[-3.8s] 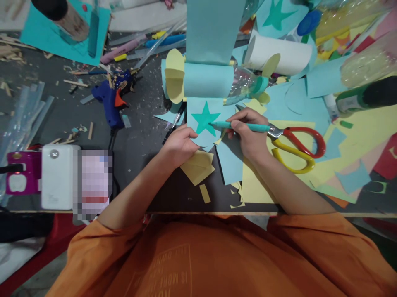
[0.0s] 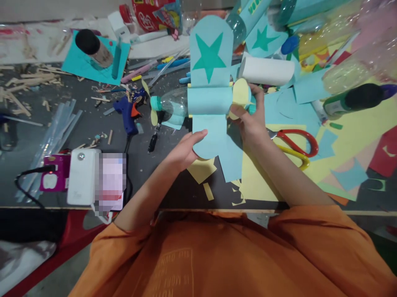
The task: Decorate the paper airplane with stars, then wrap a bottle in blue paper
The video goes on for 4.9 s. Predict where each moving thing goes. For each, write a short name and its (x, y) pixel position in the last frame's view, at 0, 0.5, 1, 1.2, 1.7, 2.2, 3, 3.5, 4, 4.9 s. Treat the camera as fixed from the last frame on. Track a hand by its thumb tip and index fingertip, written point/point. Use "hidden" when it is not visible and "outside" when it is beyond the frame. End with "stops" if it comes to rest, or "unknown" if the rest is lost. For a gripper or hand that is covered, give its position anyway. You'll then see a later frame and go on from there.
teal marker pen: (251, 108) (248, 107) (244, 136) (228, 137) (220, 140) (219, 141) (235, 137) (245, 135) (245, 140) (246, 139)
left hand: (206, 129)/(210, 133) (205, 131)/(209, 130) (208, 141)/(210, 135) (211, 142)/(211, 133) (206, 146)/(208, 135) stops
right hand: (226, 111)/(238, 88) (225, 109)/(241, 84) (232, 128)/(219, 126) (212, 134)/(212, 130) (206, 139)/(204, 138) (206, 139)/(204, 139) (221, 134)/(220, 137) (229, 129)/(229, 133) (230, 134)/(229, 134) (229, 134)/(229, 134)

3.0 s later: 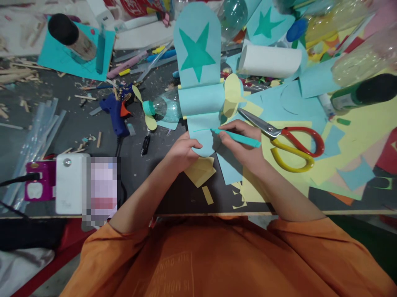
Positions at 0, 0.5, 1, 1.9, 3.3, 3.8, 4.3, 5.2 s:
teal marker pen: (236, 137) (247, 135) (247, 140) (248, 140) (226, 161) (234, 132) (229, 134) (228, 151)
right hand: (220, 134)/(219, 137) (229, 129)/(229, 133) (230, 134)/(229, 134) (230, 134)/(230, 134) (208, 158)/(206, 159) (224, 133)/(216, 127) (219, 134)/(212, 130) (214, 150)/(208, 154)

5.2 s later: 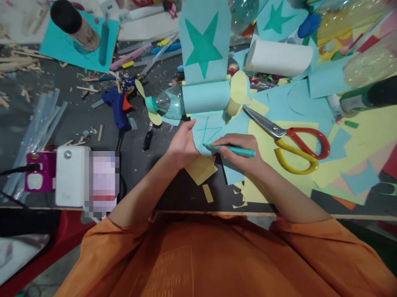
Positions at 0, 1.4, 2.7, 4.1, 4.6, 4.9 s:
teal marker pen: (231, 149) (237, 137) (250, 137) (246, 135) (225, 136) (222, 137)
left hand: (194, 121)/(205, 109) (195, 120)/(210, 110) (194, 119)/(208, 114) (194, 119)/(195, 103) (193, 119)/(193, 109) (193, 120)/(194, 109)
right hand: (217, 148)/(210, 151) (226, 134)/(220, 136) (240, 133)/(235, 132) (235, 131)/(229, 131) (214, 137)/(212, 135) (211, 139)/(209, 137)

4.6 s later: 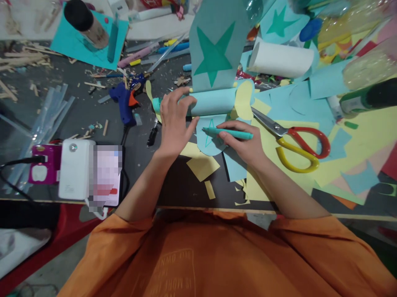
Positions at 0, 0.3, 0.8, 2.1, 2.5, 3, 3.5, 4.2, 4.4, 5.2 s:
teal marker pen: (228, 133) (225, 134) (228, 136) (248, 134) (256, 126) (240, 124) (236, 132) (234, 135) stops
right hand: (217, 134)/(215, 132) (214, 135)/(212, 134) (217, 137)/(215, 137) (238, 137)/(236, 142) (244, 125)/(242, 128) (230, 121)/(230, 121) (224, 133)/(225, 132) (222, 135)/(221, 136) (224, 133)/(224, 134) (225, 132)/(224, 136)

